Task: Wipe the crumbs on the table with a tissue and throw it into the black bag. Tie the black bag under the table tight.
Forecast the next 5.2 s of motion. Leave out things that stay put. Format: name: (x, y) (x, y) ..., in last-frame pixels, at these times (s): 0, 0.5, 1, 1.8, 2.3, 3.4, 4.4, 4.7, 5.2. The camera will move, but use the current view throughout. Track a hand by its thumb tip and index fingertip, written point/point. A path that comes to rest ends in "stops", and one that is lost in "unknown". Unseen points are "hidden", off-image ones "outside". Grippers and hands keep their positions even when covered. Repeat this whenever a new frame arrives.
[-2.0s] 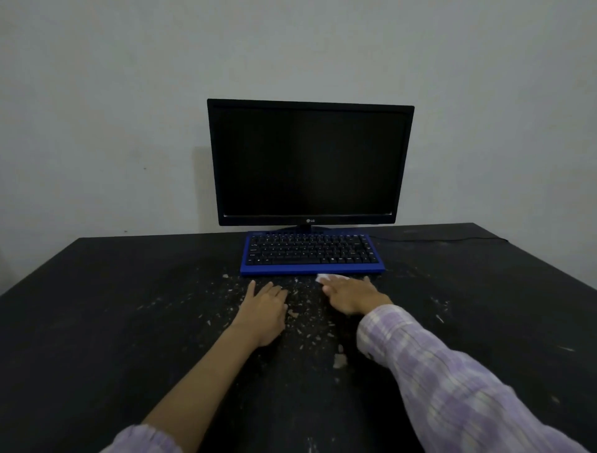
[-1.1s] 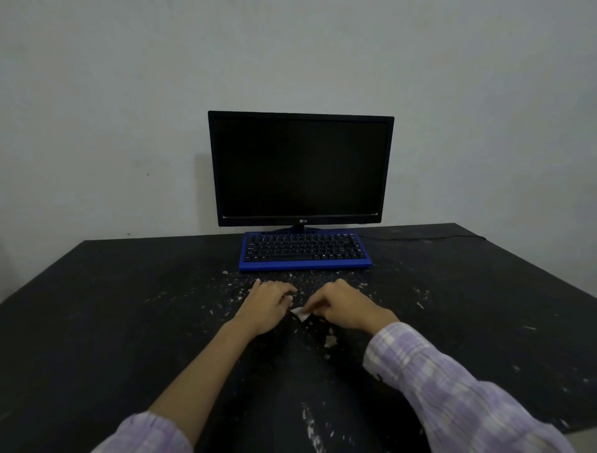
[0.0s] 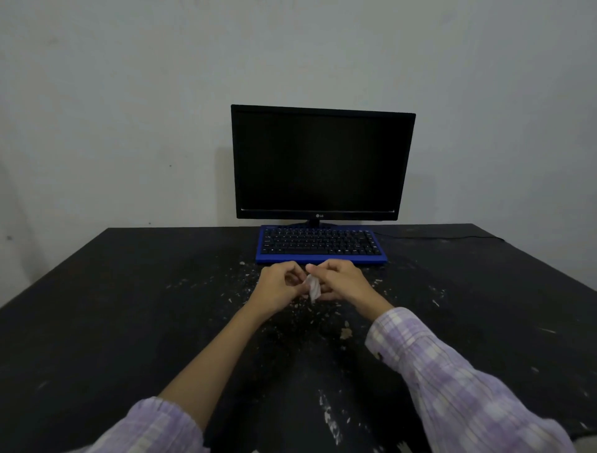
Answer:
white tissue: (313, 288) (237, 318) outside outside hidden hidden hidden hidden hidden
left hand: (311, 286)/(308, 280) (212, 309)/(219, 306) outside outside outside outside outside outside outside
right hand: (307, 268)/(309, 274) (235, 309)/(234, 298) outside outside outside outside outside outside outside

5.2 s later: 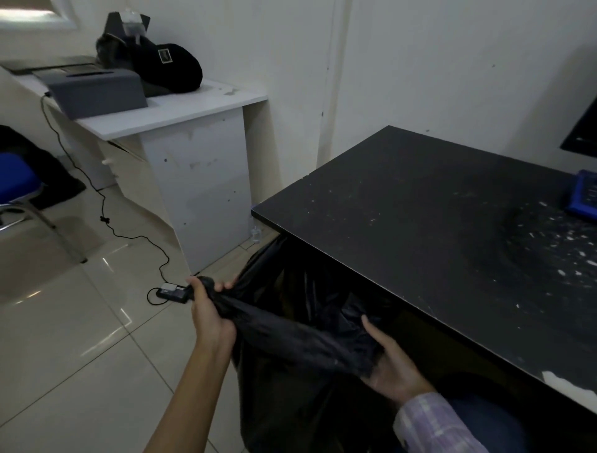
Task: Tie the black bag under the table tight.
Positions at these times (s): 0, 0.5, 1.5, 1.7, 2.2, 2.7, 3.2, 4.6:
black plastic trash bag: (298, 350) (304, 349) (308, 361) (303, 363) (298, 364) (296, 364) stops
left hand: (192, 271)/(215, 287) (176, 272)/(198, 290) (280, 261)/(292, 274) (273, 261)/(286, 280) (264, 254)/(280, 272) (293, 253)/(307, 256) (288, 262)/(299, 264) (295, 272)/(281, 277)
right hand: (356, 320)/(336, 327) (394, 333)/(381, 324) (309, 279)/(302, 275) (294, 290)/(286, 265) (301, 285)/(292, 264) (306, 276)/(295, 253) (299, 269)/(297, 273) (287, 294)/(289, 285)

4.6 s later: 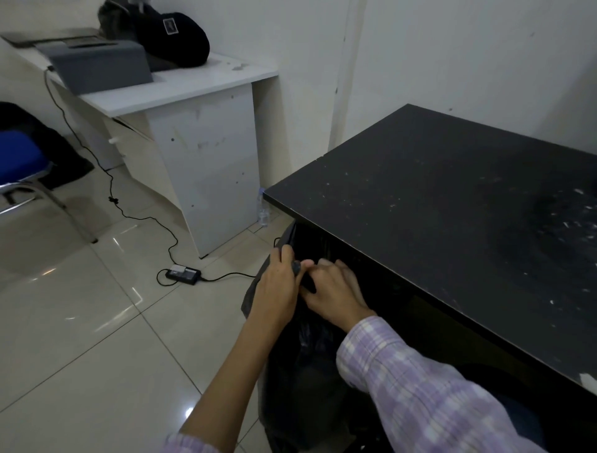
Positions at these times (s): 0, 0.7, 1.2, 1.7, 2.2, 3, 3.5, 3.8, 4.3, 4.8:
black plastic trash bag: (303, 350) (303, 348) (305, 354) (309, 323) (293, 342) (300, 341) (302, 345) stops
left hand: (308, 258)/(293, 262) (310, 274)/(304, 273) (317, 271)/(305, 281) (300, 316)/(296, 326) (293, 295)/(292, 295) (305, 290)/(300, 293) (308, 296)/(307, 301) (320, 281)/(320, 285) (311, 280)/(309, 297) (303, 287)/(301, 301)
right hand: (298, 281)/(301, 271) (310, 266)/(306, 261) (303, 244)/(308, 253) (335, 265)/(336, 261) (300, 297)/(295, 273) (315, 268)/(304, 267) (313, 276)/(318, 272) (311, 270)/(323, 269) (316, 273)/(317, 273) (308, 277)/(312, 273)

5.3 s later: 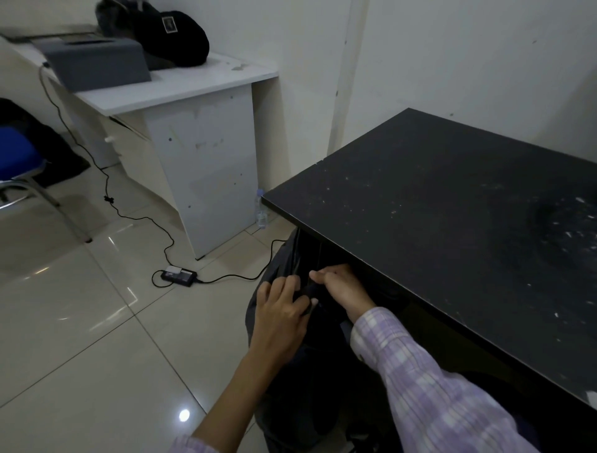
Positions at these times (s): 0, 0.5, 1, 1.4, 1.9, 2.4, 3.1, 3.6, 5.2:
left hand: (312, 297)/(302, 307) (309, 303)/(300, 315) (315, 286)/(293, 298) (309, 298)/(298, 285) (287, 256)/(283, 265) (308, 248)/(315, 253) (302, 249)/(317, 276) (327, 267)/(318, 268) (324, 282)/(306, 290)
right hand: (308, 273)/(307, 284) (305, 269)/(302, 276) (312, 300)/(310, 272) (330, 284)/(321, 270) (319, 270)/(319, 262) (310, 279)/(306, 276) (311, 276)/(296, 274) (313, 297)/(312, 284) (310, 258)/(316, 266)

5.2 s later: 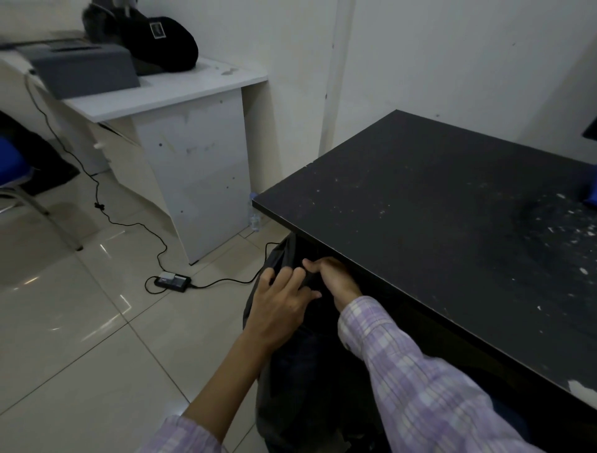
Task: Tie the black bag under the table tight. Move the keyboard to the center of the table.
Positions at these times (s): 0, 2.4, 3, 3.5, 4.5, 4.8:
black plastic trash bag: (300, 355) (300, 341) (343, 394) (343, 394) hidden hidden
blue and black keyboard: (592, 190) (592, 190) (592, 190) (592, 190) outside outside
left hand: (316, 283)/(299, 292) (284, 284)/(279, 292) (377, 262)/(375, 273) outside outside outside
right hand: (303, 259)/(309, 268) (322, 257)/(325, 260) (390, 308)/(377, 288) outside outside outside

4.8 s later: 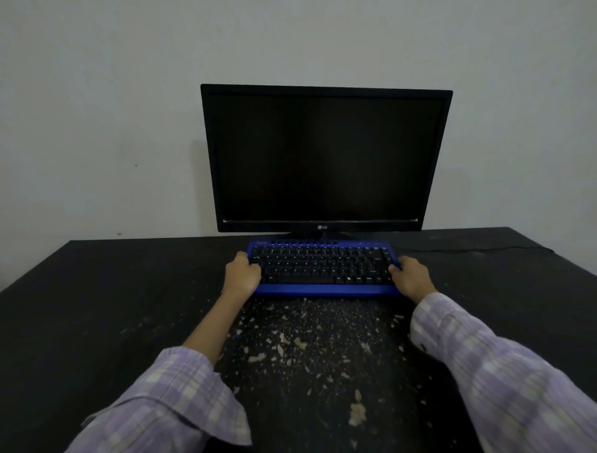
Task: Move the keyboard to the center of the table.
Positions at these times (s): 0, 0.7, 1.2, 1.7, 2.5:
blue and black keyboard: (324, 268) (323, 318) stops
left hand: (250, 266)/(255, 261) (246, 310)/(241, 308) (260, 317)/(238, 298) (262, 313)/(241, 293) (264, 314)/(257, 294)
right hand: (391, 267)/(393, 266) (409, 311)/(413, 304) (411, 316)/(417, 303) (410, 311)/(415, 304) (394, 310)/(393, 298)

